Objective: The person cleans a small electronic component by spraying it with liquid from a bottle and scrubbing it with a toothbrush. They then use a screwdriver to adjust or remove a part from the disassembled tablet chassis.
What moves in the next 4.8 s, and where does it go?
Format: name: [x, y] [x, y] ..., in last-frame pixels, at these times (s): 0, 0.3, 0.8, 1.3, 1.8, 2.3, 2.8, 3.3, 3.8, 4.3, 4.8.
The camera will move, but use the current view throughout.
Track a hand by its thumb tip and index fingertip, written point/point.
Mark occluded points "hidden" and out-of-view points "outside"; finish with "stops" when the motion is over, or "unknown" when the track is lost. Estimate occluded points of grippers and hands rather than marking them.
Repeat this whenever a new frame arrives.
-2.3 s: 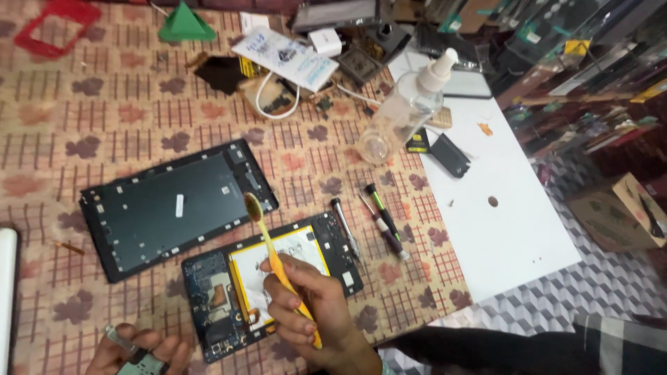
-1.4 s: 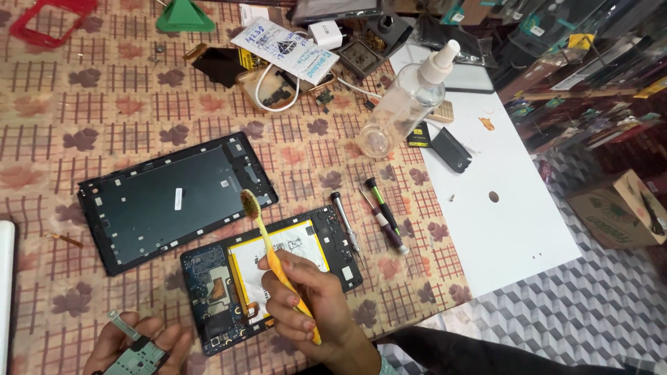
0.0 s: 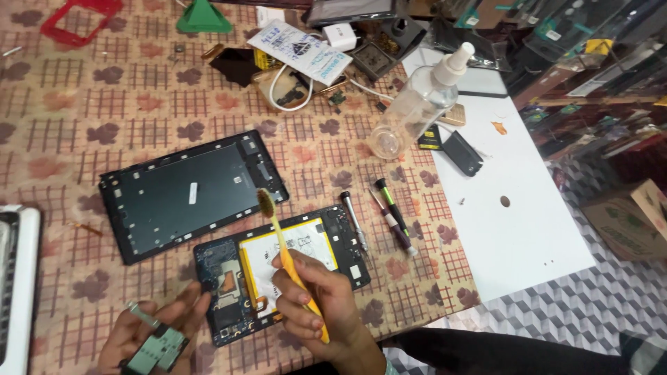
yellow toothbrush: [289, 262] [286, 265] [205, 354] [220, 321] [218, 330] [231, 335] [229, 325] [228, 345] outside outside outside
small black and silver electronic component: [156, 348] [162, 337] [140, 349] [175, 334] [189, 331] [203, 338] [188, 339] [177, 343] [173, 355] [169, 363] [173, 361]
left hand: [126, 320]/[148, 307] [116, 372]/[160, 297] outside/[166, 288] [140, 357]/[177, 275] [195, 346]/[176, 276] [217, 354]/[197, 282] [185, 367]/[183, 281] [170, 349]/[180, 277] outside/[179, 291] outside/[166, 299] [156, 356]/[167, 302]
right hand: [300, 259]/[277, 263] [298, 261]/[273, 264] [221, 365]/[209, 351] [229, 338]/[229, 317] [226, 349]/[219, 324] [236, 343]/[229, 323] [242, 341]/[230, 320] [238, 355]/[230, 335] outside/[220, 373] outside [282, 373]/[287, 355]

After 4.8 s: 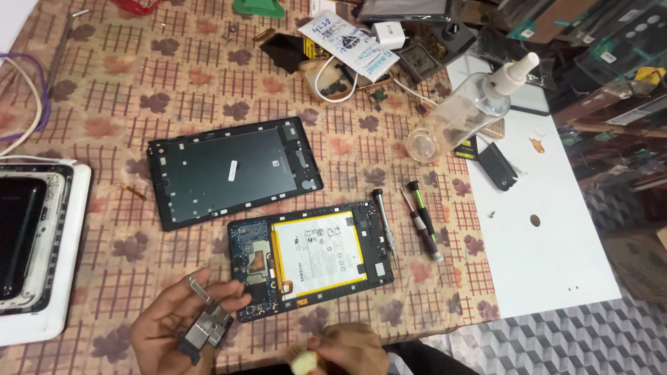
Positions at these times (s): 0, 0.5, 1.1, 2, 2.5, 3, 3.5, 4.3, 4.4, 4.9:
yellow toothbrush: [305, 364] [265, 338] [262, 338] [256, 339] [246, 347] [254, 346] [231, 368] outside [238, 369] [249, 358]
small black and silver electronic component: [206, 328] [198, 337] [191, 340] [199, 332] [195, 336] [196, 338] [201, 324] [192, 329] [196, 328] [206, 336]
left hand: [193, 321]/[203, 270] [215, 323]/[201, 278] [187, 335]/[189, 284] outside/[218, 265] outside/[217, 268] outside/[215, 277] [134, 365]/[225, 278] [136, 367]/[224, 275] [142, 370]/[226, 278] [172, 344]/[222, 284]
right hand: [308, 356]/[315, 340] [267, 353]/[272, 333] [266, 358]/[264, 333] [262, 361]/[254, 342] [244, 367]/[234, 353] [257, 372]/[251, 349] outside/[235, 358] outside/[236, 364] [246, 374]/[242, 350] [253, 370]/[248, 358]

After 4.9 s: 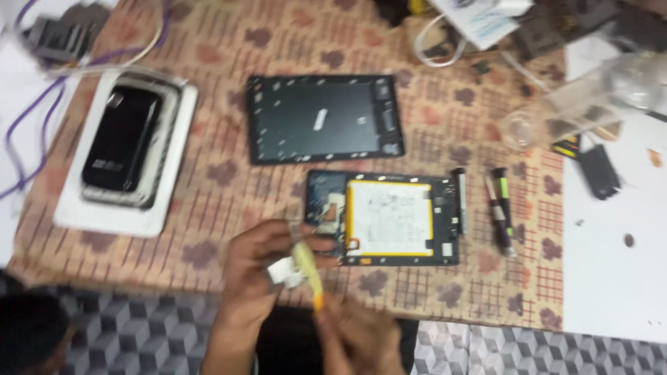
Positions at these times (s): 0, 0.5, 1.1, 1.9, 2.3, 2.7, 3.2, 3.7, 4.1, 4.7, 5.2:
yellow toothbrush: [317, 299] [304, 300] [296, 307] [339, 273] [341, 269] [333, 299] [334, 299] [348, 293] [327, 248] [325, 242] [287, 275]
small black and silver electronic component: [286, 270] [227, 269] [221, 275] [310, 271] [315, 267] [296, 260] [301, 268] [291, 259] [290, 268] [274, 234] [268, 239]
left hand: [261, 269]/[300, 225] [227, 235]/[241, 226] [222, 243]/[232, 239] [296, 288]/[322, 225] [314, 285]/[322, 221] [279, 284]/[314, 222] [283, 295]/[315, 227] [259, 281]/[300, 219] [281, 236]/[270, 240] [223, 199]/[261, 208] [219, 215]/[259, 202]
right hand: [318, 311]/[317, 299] [315, 309]/[318, 292] [310, 317]/[310, 296] [342, 289]/[344, 270] [346, 287]/[346, 265] [336, 313]/[339, 291] [338, 311]/[339, 289] [348, 306]/[353, 287] [304, 278]/[333, 248] [328, 254]/[328, 237] [298, 291]/[296, 270]

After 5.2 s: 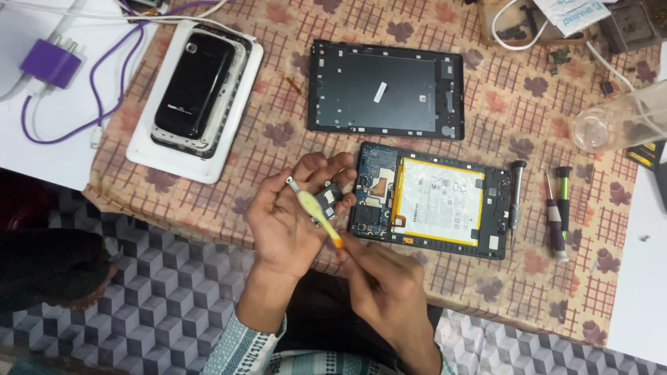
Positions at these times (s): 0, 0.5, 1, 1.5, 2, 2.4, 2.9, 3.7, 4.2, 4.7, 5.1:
yellow toothbrush: [336, 239] [336, 239] [335, 232] [354, 241] [356, 242] [362, 249] [347, 261] [359, 280] [381, 267] [371, 280] [375, 277]
small black and silver electronic component: [323, 200] [325, 203] [323, 214] [343, 223] [368, 232] [351, 229] [339, 213] [344, 213] [376, 232] [360, 221] [366, 227]
left hand: [282, 170]/[319, 163] [285, 173]/[328, 161] [288, 179]/[324, 167] [305, 179]/[339, 193] [320, 172]/[376, 182] [318, 176]/[350, 205] [299, 165]/[355, 172] [274, 169]/[361, 188] [340, 184]/[396, 202] [335, 179]/[386, 200] [336, 183]/[388, 198]
right hand: [345, 255]/[345, 235] [346, 257]/[344, 236] [343, 253]/[357, 240] [357, 261]/[366, 248] [359, 259]/[367, 255] [365, 264]/[370, 259] [354, 273]/[355, 269] [364, 288]/[368, 280] [380, 281]/[387, 275] stops

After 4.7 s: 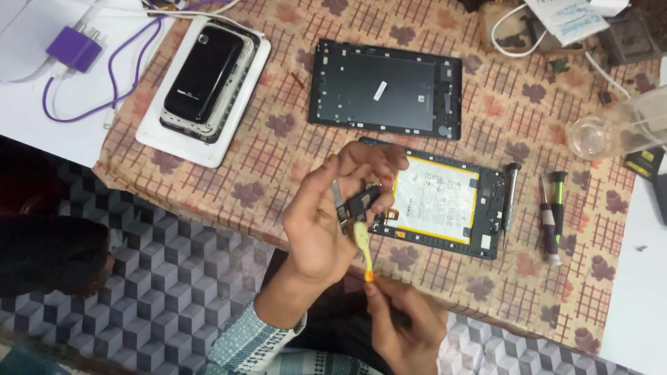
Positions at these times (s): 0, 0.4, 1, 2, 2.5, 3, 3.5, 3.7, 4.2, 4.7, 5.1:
yellow toothbrush: [369, 274] [372, 271] [355, 277] [392, 247] [387, 256] [365, 277] [368, 271] [381, 262] [344, 286] [350, 278] [346, 287]
small black and silver electronic component: [356, 206] [361, 212] [346, 217] [367, 222] [369, 223] [374, 219] [359, 223] [358, 224] [349, 220] [371, 240] [364, 230]
left hand: [334, 165]/[382, 187] [334, 168]/[384, 185] [298, 206]/[332, 247] [348, 171]/[412, 155] [351, 177]/[385, 128] [335, 180]/[377, 124] [313, 160]/[392, 143] [313, 159]/[392, 146] [306, 159]/[386, 159] [328, 175]/[397, 196] [327, 175]/[396, 197]
right hand: [375, 280]/[381, 274] [377, 279]/[384, 273] [363, 283]/[366, 272] [389, 266]/[395, 235] [387, 269]/[391, 239] [378, 282]/[380, 253] [377, 283]/[381, 258] [377, 277]/[379, 251] [348, 293]/[341, 298] [346, 296]/[339, 307] [350, 292]/[342, 301]

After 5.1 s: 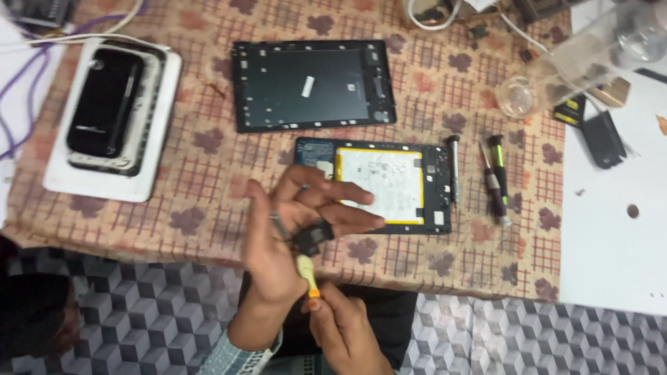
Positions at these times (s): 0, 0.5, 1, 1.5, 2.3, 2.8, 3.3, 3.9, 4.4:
yellow toothbrush: [314, 292] [329, 270] [341, 270] [445, 204] [440, 203] [434, 203] [432, 197] [429, 201] [432, 196]
small black and silver electronic component: [311, 236] [312, 235] [271, 235] [301, 166] [300, 156] [299, 143] [318, 144] [303, 182] [313, 227]
left hand: [263, 188]/[336, 197] [257, 184]/[331, 193] [201, 201]/[251, 229] [301, 168]/[285, 145] [289, 159]/[300, 135] [292, 171]/[290, 114] [323, 180]/[304, 129] [314, 188]/[301, 144] [289, 229]/[321, 197]
right hand: [318, 296]/[313, 306] [327, 278]/[324, 294] [340, 280]/[348, 300] [402, 215]/[415, 223] [394, 216]/[410, 221] [393, 215]/[407, 223] [390, 214]/[404, 221] [392, 220]/[407, 233] [393, 216]/[409, 228]

